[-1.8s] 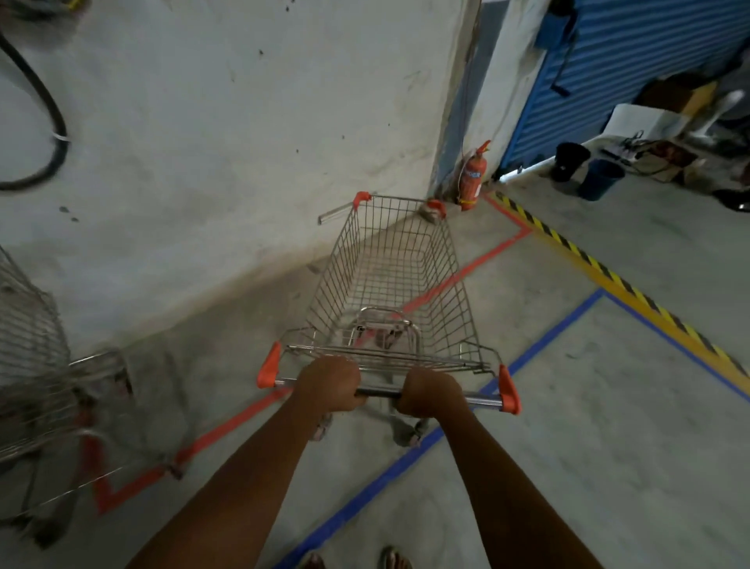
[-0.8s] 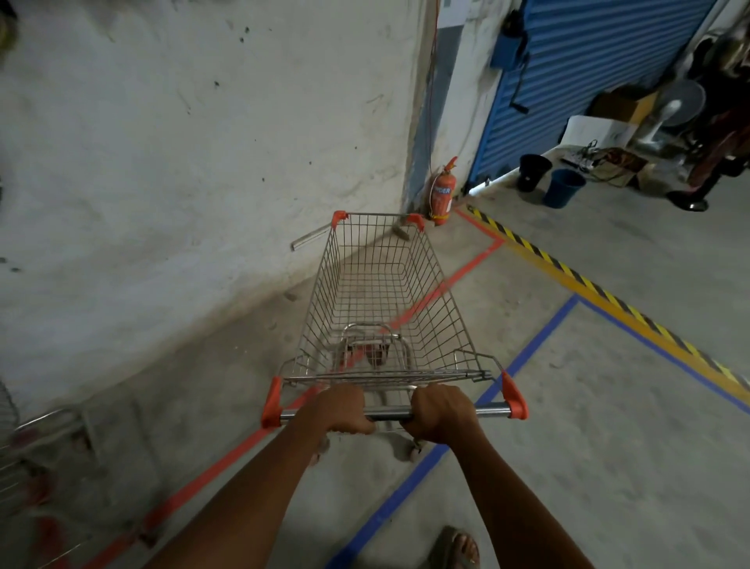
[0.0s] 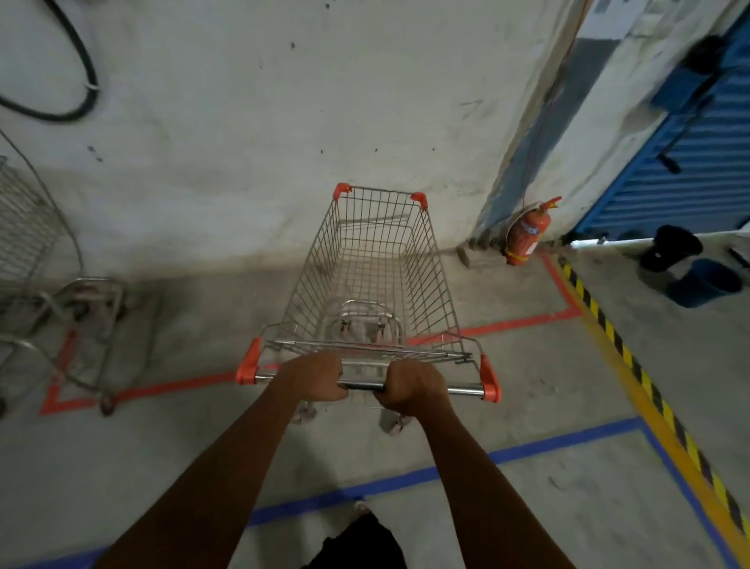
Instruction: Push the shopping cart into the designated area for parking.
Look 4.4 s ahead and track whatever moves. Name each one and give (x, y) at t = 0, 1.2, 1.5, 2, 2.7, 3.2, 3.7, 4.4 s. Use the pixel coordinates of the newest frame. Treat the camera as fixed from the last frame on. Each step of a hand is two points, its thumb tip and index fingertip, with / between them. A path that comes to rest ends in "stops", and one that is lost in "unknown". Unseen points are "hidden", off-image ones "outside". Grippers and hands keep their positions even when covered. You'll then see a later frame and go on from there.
metal shopping cart with two red front corners: (370, 296) (450, 245) (471, 254) (513, 263) (477, 235) (384, 260) (231, 279) outside
left hand: (344, 393)/(330, 390) (489, 333)/(474, 338) (518, 321)/(507, 328) (559, 303)/(554, 314) (514, 283)/(518, 284) (431, 280)/(432, 283) (304, 317)/(307, 317) (105, 384)/(102, 384)
right hand: (377, 384)/(396, 386) (502, 315)/(480, 306) (523, 299)/(511, 291) (556, 286)/(538, 279) (508, 250)/(499, 246) (419, 249)/(414, 243) (298, 283)/(295, 276) (106, 347)/(107, 331)

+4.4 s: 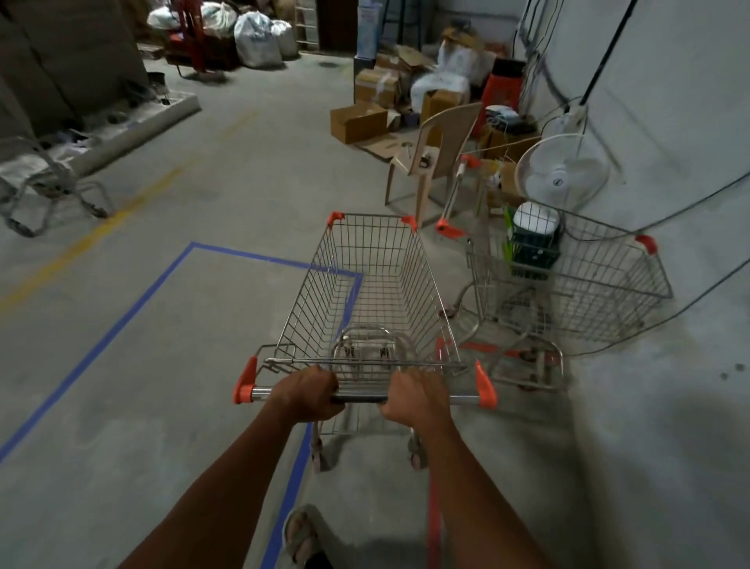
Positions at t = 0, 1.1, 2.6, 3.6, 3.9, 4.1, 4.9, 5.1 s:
metal shopping cart with two red front corners: (370, 314) (360, 174) (341, 99) (307, 75) (293, 71) (281, 67) (224, 55) (208, 55)
left hand: (341, 401)/(337, 400) (333, 220)/(328, 216) (358, 129)/(352, 133) (340, 95)/(335, 101) (326, 92)/(324, 95) (315, 87)/(312, 92) (260, 73)/(259, 74) (247, 69)/(246, 73)
right hand: (382, 401)/(400, 401) (362, 226)/(370, 228) (371, 123)/(376, 124) (344, 92)/(342, 94) (332, 88)/(328, 88) (318, 82)/(315, 82) (258, 68)/(256, 67) (244, 67)/(240, 68)

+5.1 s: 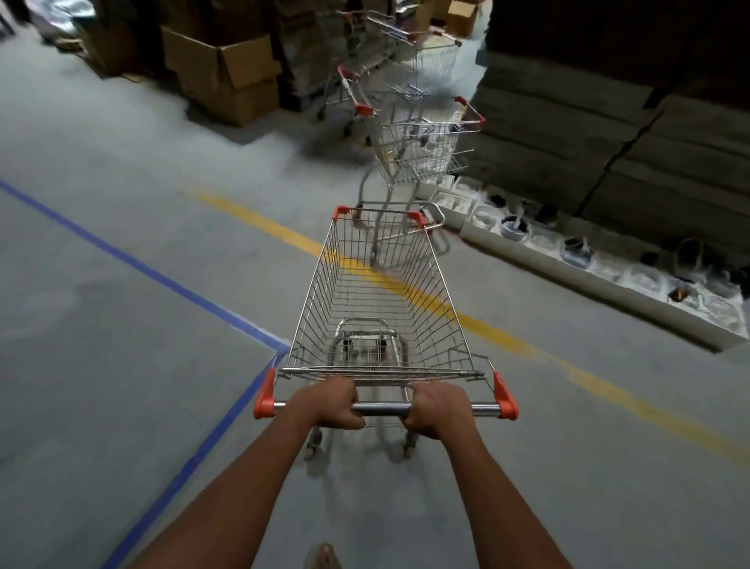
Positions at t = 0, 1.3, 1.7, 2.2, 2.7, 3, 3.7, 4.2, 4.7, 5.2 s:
metal shopping cart with two red front corners: (373, 312) (352, 172) (325, 150) (288, 129) (238, 128) (212, 135) (150, 145) (118, 164) (91, 171) (94, 169)
left hand: (361, 422)/(346, 419) (390, 230)/(380, 237) (371, 199)/(366, 202) (338, 169)/(334, 174) (302, 156)/(300, 161) (277, 151)/(277, 159) (212, 151)/(215, 159) (190, 171)/(191, 182) (169, 179)/(173, 188) (175, 176)/(181, 182)
right hand: (399, 414)/(418, 404) (401, 214)/(405, 209) (376, 183)/(376, 180) (334, 152)/(334, 151) (289, 141)/(285, 140) (262, 139)/(256, 139) (190, 144)/(183, 145) (165, 160)/(157, 160) (145, 167)/(136, 163) (151, 165)/(142, 163)

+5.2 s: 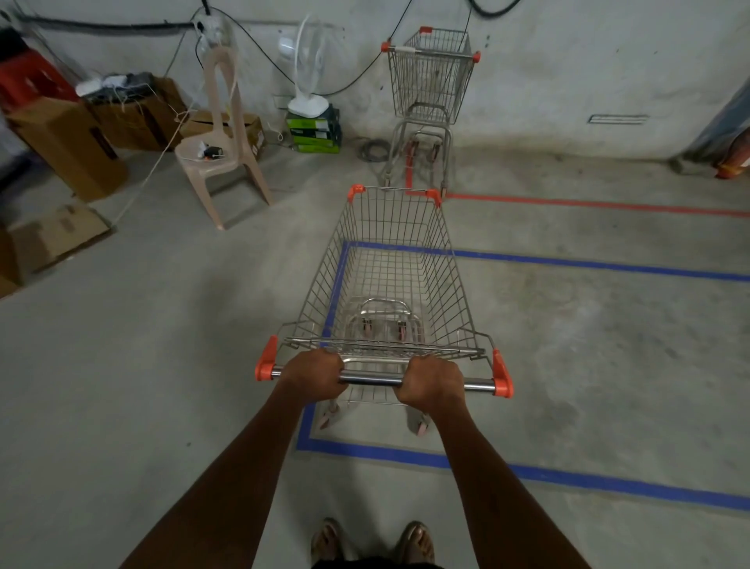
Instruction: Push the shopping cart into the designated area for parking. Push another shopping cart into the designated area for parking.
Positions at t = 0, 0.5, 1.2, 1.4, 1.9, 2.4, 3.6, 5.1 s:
metal shopping cart with two red front corners: (387, 291) (381, 297) (376, 305) (375, 306) (375, 309) (372, 309) (532, 78) (532, 78)
left hand: (344, 378)/(335, 378) (335, 385)/(326, 380) (333, 393)/(324, 390) (333, 393)/(324, 391) (334, 394)/(323, 393) (334, 393)/(323, 395) (464, 320)/(461, 313) (536, 133)/(535, 129)
right hand: (398, 385)/(415, 384) (388, 394)/(406, 396) (385, 401)/(406, 405) (387, 402)/(407, 406) (384, 402)/(406, 405) (383, 400)/(406, 403) (497, 339)/(501, 332) (565, 148)/(561, 134)

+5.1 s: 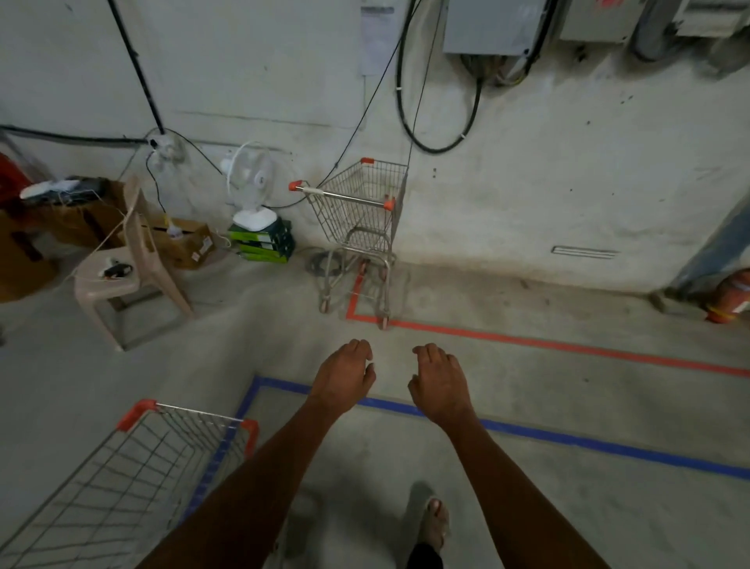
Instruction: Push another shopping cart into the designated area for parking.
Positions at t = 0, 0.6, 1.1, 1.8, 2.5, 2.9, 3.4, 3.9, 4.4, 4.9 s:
metal shopping cart with one red front corner: (360, 214) (360, 214) (360, 214) (363, 212) (359, 226) (360, 239) (361, 251) (360, 257) (318, 257) (264, 260)
left hand: (369, 366)/(367, 361) (379, 244)/(377, 240) (340, 205)/(340, 197) (339, 201)/(336, 201) (370, 228)/(366, 229) (402, 239)/(398, 241) (443, 247)/(434, 251) (453, 240)/(451, 244) (412, 226)/(410, 230) (349, 231)/(350, 235)
right hand: (420, 386)/(418, 359) (409, 254)/(407, 239) (366, 204)/(365, 193) (351, 201)/(361, 208) (391, 221)/(391, 222) (421, 230)/(422, 233) (454, 232)/(450, 232) (454, 218)/(450, 219) (409, 210)/(403, 212) (350, 210)/(347, 210)

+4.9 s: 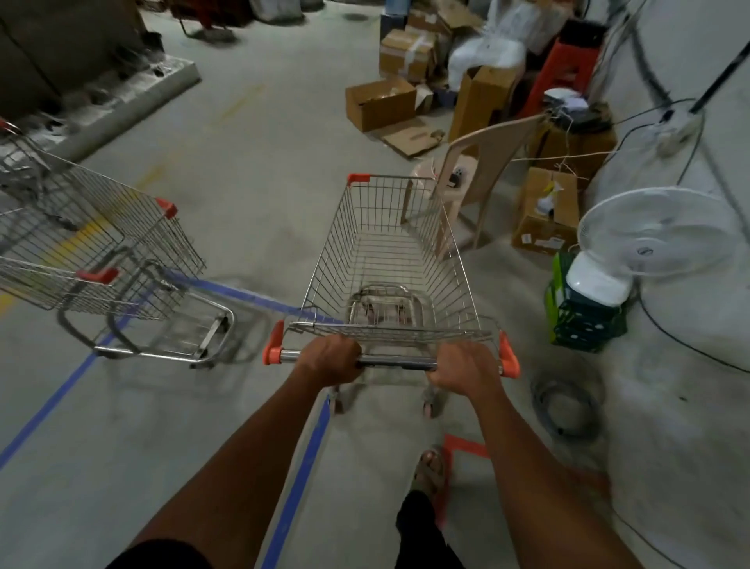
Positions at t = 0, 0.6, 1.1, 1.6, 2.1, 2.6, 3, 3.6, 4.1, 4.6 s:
metal shopping cart with one red front corner: (389, 272) (385, 166) (341, 108) (309, 74) (281, 49) (228, 32) (194, 24) (130, 13) (62, 14) (1, 22)
left hand: (359, 364)/(349, 367) (376, 254)/(371, 257) (351, 186)/(343, 192) (330, 146)/(325, 151) (308, 116)/(304, 121) (270, 91)/(265, 100) (239, 82)/(235, 90) (179, 64)/(176, 72) (127, 58)/(126, 69) (75, 66)/(76, 76)
right hand: (433, 371)/(444, 366) (431, 242)/(436, 241) (377, 176)/(388, 177) (352, 133)/(359, 132) (325, 103)/(326, 103) (283, 79)/(281, 78) (248, 67)/(246, 67) (183, 54)/(180, 54) (124, 50)/(120, 51) (68, 56)/(63, 54)

